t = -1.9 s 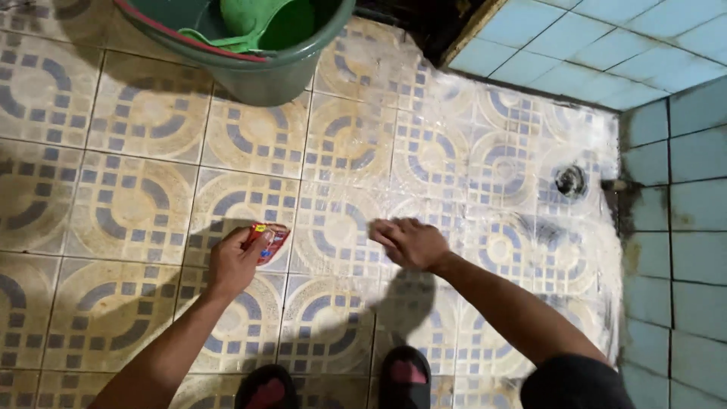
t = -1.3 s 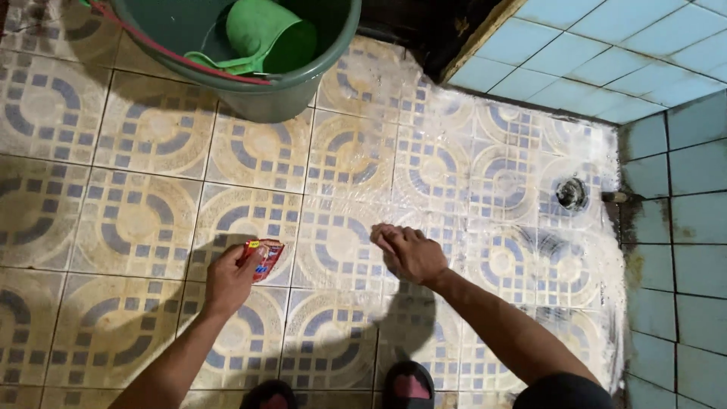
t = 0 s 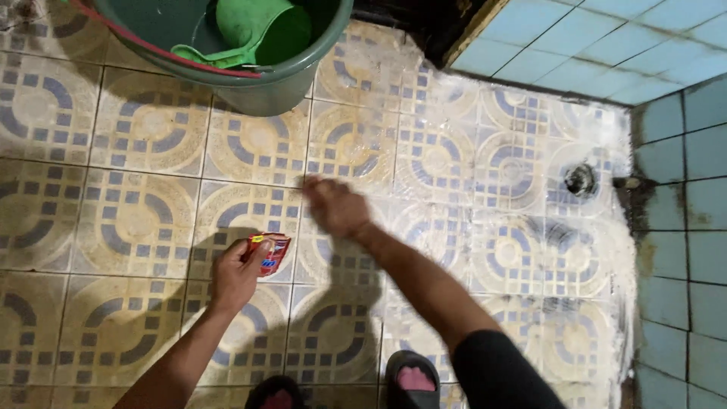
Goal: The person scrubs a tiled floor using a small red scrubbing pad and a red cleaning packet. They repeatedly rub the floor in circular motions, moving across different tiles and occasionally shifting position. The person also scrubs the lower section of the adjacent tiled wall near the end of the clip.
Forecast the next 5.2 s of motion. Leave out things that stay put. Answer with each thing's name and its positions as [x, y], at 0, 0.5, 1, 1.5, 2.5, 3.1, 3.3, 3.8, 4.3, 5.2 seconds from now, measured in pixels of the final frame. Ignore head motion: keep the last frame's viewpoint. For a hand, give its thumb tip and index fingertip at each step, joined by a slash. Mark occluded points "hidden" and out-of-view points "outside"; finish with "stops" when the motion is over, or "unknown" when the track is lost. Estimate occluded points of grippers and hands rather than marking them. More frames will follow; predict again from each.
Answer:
red cleaning packet: [269, 253] [261, 263] [357, 250] [458, 236] [516, 294] [495, 271] [497, 277] [508, 277] [515, 279] [516, 275]
small red scrubbing pad: [314, 189] [327, 215] [358, 284] [359, 280] [416, 301] [409, 279] [305, 197] [305, 182] [391, 236] [393, 217]
left hand: [271, 247]/[271, 253] [262, 254]/[263, 260] [355, 244]/[358, 247] [355, 272]/[359, 247] [407, 315]/[405, 290] [409, 298]/[400, 289] [313, 203]/[286, 192] [312, 193]/[287, 174] [395, 243]/[394, 234] [397, 227]/[389, 220]
right hand: [305, 203]/[308, 185] [332, 238]/[338, 220] [376, 282]/[389, 230] [457, 247]/[457, 237] [514, 305]/[516, 293] [495, 271]/[498, 269] [497, 277]/[498, 275] [507, 279]/[510, 275] [516, 281]/[517, 279] [517, 279]/[521, 272]

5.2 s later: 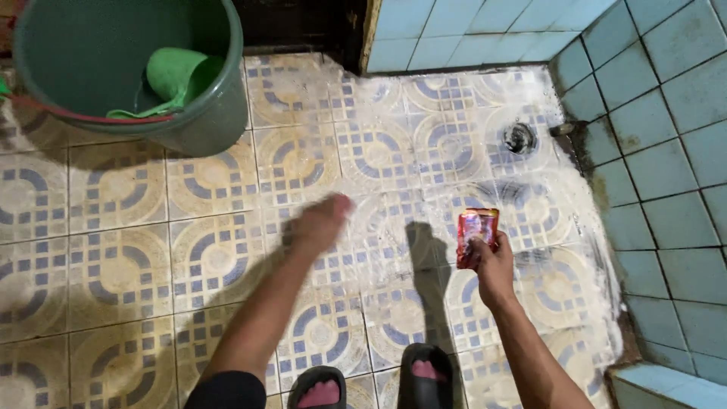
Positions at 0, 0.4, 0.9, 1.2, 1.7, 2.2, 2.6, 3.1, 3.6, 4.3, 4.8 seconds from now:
red cleaning packet: [477, 236] [483, 239] [475, 239] [489, 238] [485, 249] [491, 255] [487, 253] [489, 256] [499, 258] [494, 257] [498, 268]
small red scrubbing pad: [338, 207] [368, 223] [322, 207] [339, 223] [290, 201] [285, 202] [323, 230] [346, 238] [348, 222] [362, 229] [367, 268]
left hand: [347, 216]/[345, 212] [374, 235]/[362, 227] [337, 225]/[322, 204] [347, 238]/[333, 220] [299, 217]/[277, 205] [290, 219]/[275, 200] [318, 225]/[304, 206] [350, 256]/[337, 234] [353, 240]/[350, 237] [366, 249]/[354, 233] [336, 208]/[322, 209]
right hand: [478, 240]/[482, 233] [485, 241]/[490, 235] [478, 240]/[482, 236] [493, 242]/[497, 236] [486, 251]/[490, 246] [490, 256]/[495, 254] [487, 256]/[492, 252] [490, 258]/[495, 253] [500, 260]/[506, 253] [495, 258]/[500, 254] [499, 271]/[505, 264]

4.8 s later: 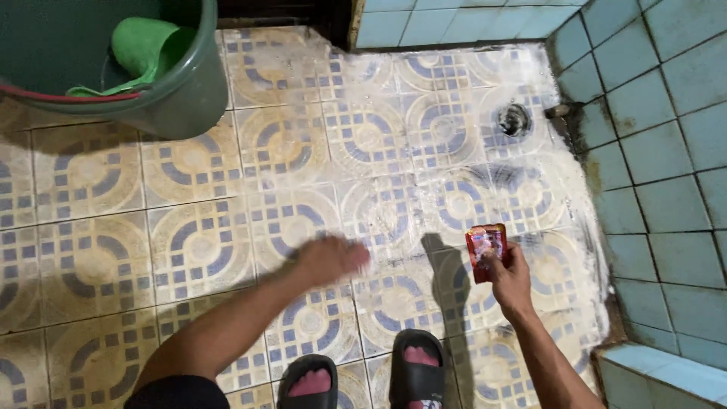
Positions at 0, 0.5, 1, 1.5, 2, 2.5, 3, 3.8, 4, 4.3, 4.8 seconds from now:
red cleaning packet: [487, 251] [477, 244] [488, 244] [496, 243] [493, 236] [484, 235] [480, 230] [474, 220] [468, 227] [482, 224] [481, 222]
small red scrubbing pad: [356, 256] [311, 196] [279, 181] [282, 196] [325, 223] [301, 206] [253, 205] [311, 211] [288, 208] [288, 209] [280, 217]
left hand: [321, 194]/[306, 195] [323, 204]/[305, 197] [293, 197]/[268, 179] [298, 203]/[290, 199] [335, 242]/[322, 237] [313, 209]/[312, 215] [275, 208]/[259, 209] [329, 213]/[313, 226] [309, 199]/[297, 213] [294, 203]/[301, 231] [288, 215]/[297, 225]
right hand: [488, 254]/[494, 246] [480, 246]/[485, 238] [489, 247]/[495, 240] [495, 247]/[502, 241] [491, 240]/[498, 232] [483, 239]/[489, 233] [478, 232]/[484, 228] [474, 222]/[480, 216] [467, 229]/[473, 225] [480, 227]/[488, 223] [479, 225]/[487, 217]

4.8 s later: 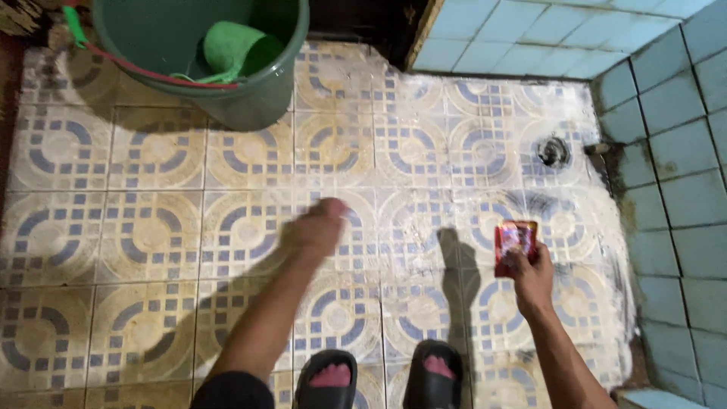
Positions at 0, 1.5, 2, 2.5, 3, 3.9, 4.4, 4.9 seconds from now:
red cleaning packet: [516, 248] [523, 272] [530, 275] [527, 276] [527, 275] [529, 274] [524, 266] [519, 266]
small red scrubbing pad: [332, 210] [334, 199] [320, 160] [338, 195] [353, 251] [327, 204] [347, 263] [323, 260]
left hand: [341, 210]/[345, 221] [347, 198]/[317, 205] [327, 173]/[312, 148] [350, 200]/[346, 197] [349, 272]/[348, 245] [336, 219]/[321, 190] [366, 257]/[336, 279] [316, 279]/[323, 251]
right hand: [514, 250]/[523, 244] [525, 273]/[528, 271] [533, 275]/[535, 273] [530, 275]/[533, 273] [530, 277]/[533, 274] [531, 277]/[534, 275] [526, 268]/[531, 265] [521, 266]/[525, 263]

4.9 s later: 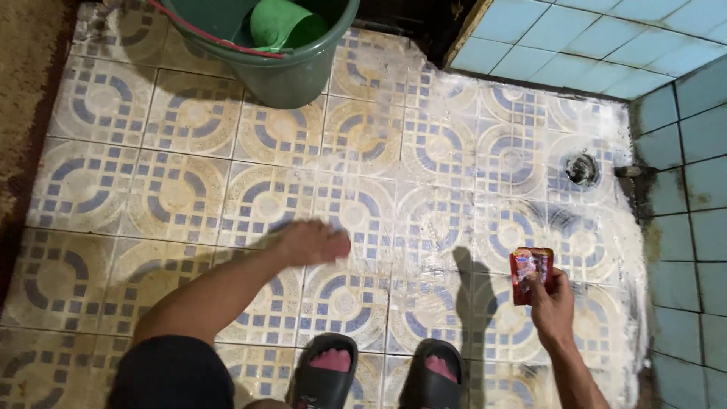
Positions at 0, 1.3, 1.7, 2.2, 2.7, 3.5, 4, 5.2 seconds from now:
red cleaning packet: [532, 275] [526, 266] [531, 259] [520, 256] [511, 247] [514, 237] [503, 234] [507, 232]
small red scrubbing pad: [337, 244] [368, 214] [261, 191] [259, 184] [322, 180] [232, 172] [297, 155] [260, 161]
left hand: [328, 262]/[338, 235] [368, 231]/[373, 203] [272, 211]/[260, 188] [272, 199]/[262, 186] [333, 177]/[317, 194] [244, 182]/[229, 161] [304, 151]/[293, 171] [273, 166]/[266, 166]
right hand: [534, 274]/[538, 273] [527, 267]/[533, 263] [533, 259]/[538, 256] [521, 255]/[526, 253] [513, 246]/[517, 246] [514, 238]/[519, 236] [505, 234]/[509, 232] [508, 232]/[514, 227]

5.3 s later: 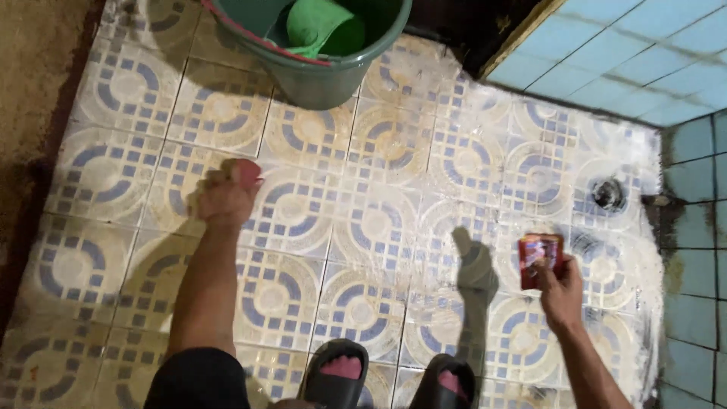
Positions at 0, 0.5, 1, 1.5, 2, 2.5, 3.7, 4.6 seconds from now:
red cleaning packet: [541, 260] [530, 257] [530, 256] [535, 251] [445, 199] [300, 171] [295, 203] [460, 233]
small red scrubbing pad: [245, 174] [272, 181] [320, 195] [349, 222] [333, 240] [223, 269] [225, 267] [264, 210]
left hand: [261, 184]/[230, 167] [287, 189]/[268, 187] [339, 198]/[322, 196] [355, 228]/[345, 232] [345, 251]/[331, 250] [241, 277]/[210, 268] [242, 271]/[211, 263] [283, 209]/[266, 210]
right hand: [538, 261]/[546, 258] [532, 258]/[538, 254] [529, 258]/[538, 254] [533, 252]/[542, 246] [448, 200]/[444, 185] [295, 168]/[316, 172] [293, 210]/[306, 195] [465, 221]/[464, 228]

